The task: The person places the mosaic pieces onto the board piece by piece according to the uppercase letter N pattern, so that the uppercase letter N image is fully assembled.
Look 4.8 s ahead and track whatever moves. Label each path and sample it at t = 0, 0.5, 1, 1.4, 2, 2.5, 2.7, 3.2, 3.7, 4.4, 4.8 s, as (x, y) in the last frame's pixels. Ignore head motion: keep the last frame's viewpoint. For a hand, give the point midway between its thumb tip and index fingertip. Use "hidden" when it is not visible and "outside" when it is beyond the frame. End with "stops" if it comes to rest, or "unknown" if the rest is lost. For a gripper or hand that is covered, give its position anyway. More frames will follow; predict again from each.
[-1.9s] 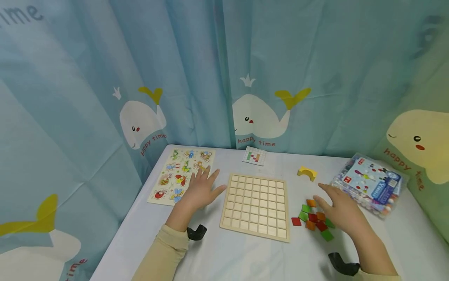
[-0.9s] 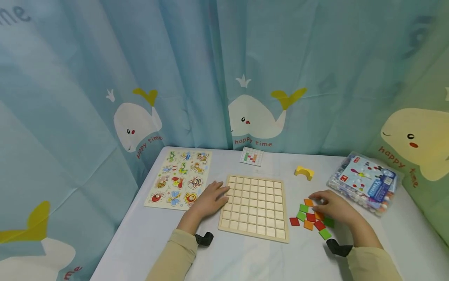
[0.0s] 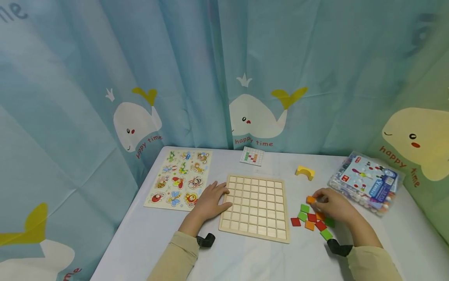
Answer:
orange square mosaic tile: (311, 200) (302, 193) (284, 191) (272, 193) (264, 195) stops
right hand: (320, 202) (312, 196) (295, 193) (282, 193) (274, 196) (272, 197) (272, 197) (272, 196) (279, 193) (320, 200) (331, 213)

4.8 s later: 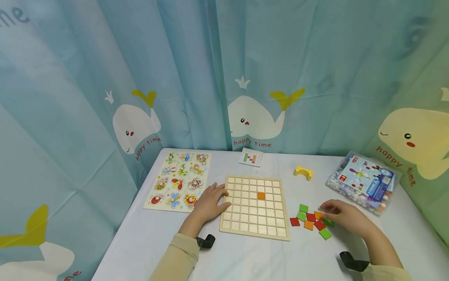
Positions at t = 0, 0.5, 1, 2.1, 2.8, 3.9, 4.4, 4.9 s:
orange square mosaic tile: (319, 215) (319, 215) (319, 214) (319, 212) (313, 202) (280, 197) (268, 198) (262, 201)
right hand: (329, 212) (328, 216) (329, 216) (329, 215) (322, 204) (290, 199) (278, 199) (272, 202)

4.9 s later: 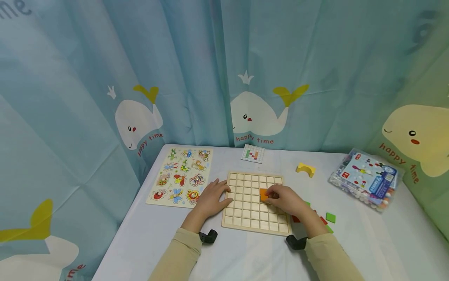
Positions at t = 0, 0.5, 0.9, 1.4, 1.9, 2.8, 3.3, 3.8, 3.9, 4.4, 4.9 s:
right hand: (274, 199) (274, 200) (274, 200) (273, 199) (292, 194) (324, 213) (325, 221) (324, 221) (323, 221) (320, 223) (320, 223)

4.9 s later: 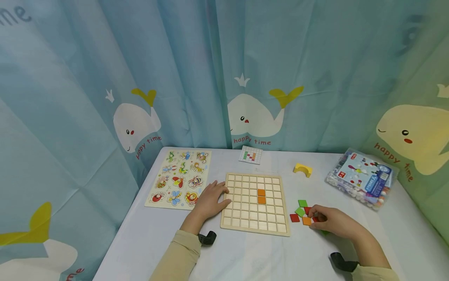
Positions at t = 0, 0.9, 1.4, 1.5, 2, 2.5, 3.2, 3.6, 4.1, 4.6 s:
orange square mosaic tile: (307, 221) (308, 218) (295, 207) (292, 207) (274, 203) (264, 206) stops
right hand: (317, 222) (319, 218) (307, 209) (303, 207) (286, 205) (275, 206) (274, 208) (273, 209) (278, 206) (292, 206)

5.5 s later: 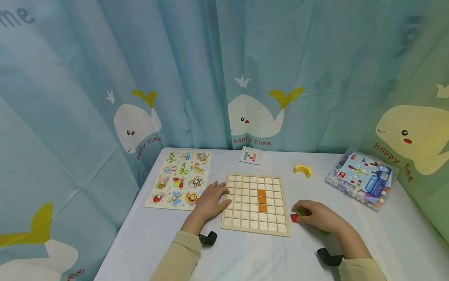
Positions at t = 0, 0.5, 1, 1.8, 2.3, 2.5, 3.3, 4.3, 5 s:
red square mosaic tile: (295, 218) (295, 218) (294, 218) (293, 216) (292, 210) (288, 209) (267, 211) (263, 216) (263, 216)
right hand: (302, 216) (302, 219) (303, 218) (302, 216) (302, 212) (298, 210) (278, 213) (272, 217) (271, 217)

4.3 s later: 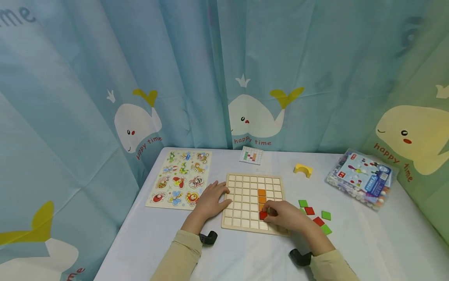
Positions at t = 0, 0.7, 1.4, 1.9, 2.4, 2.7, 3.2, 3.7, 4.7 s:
right hand: (272, 217) (272, 217) (276, 214) (299, 208) (316, 208) (319, 209) stops

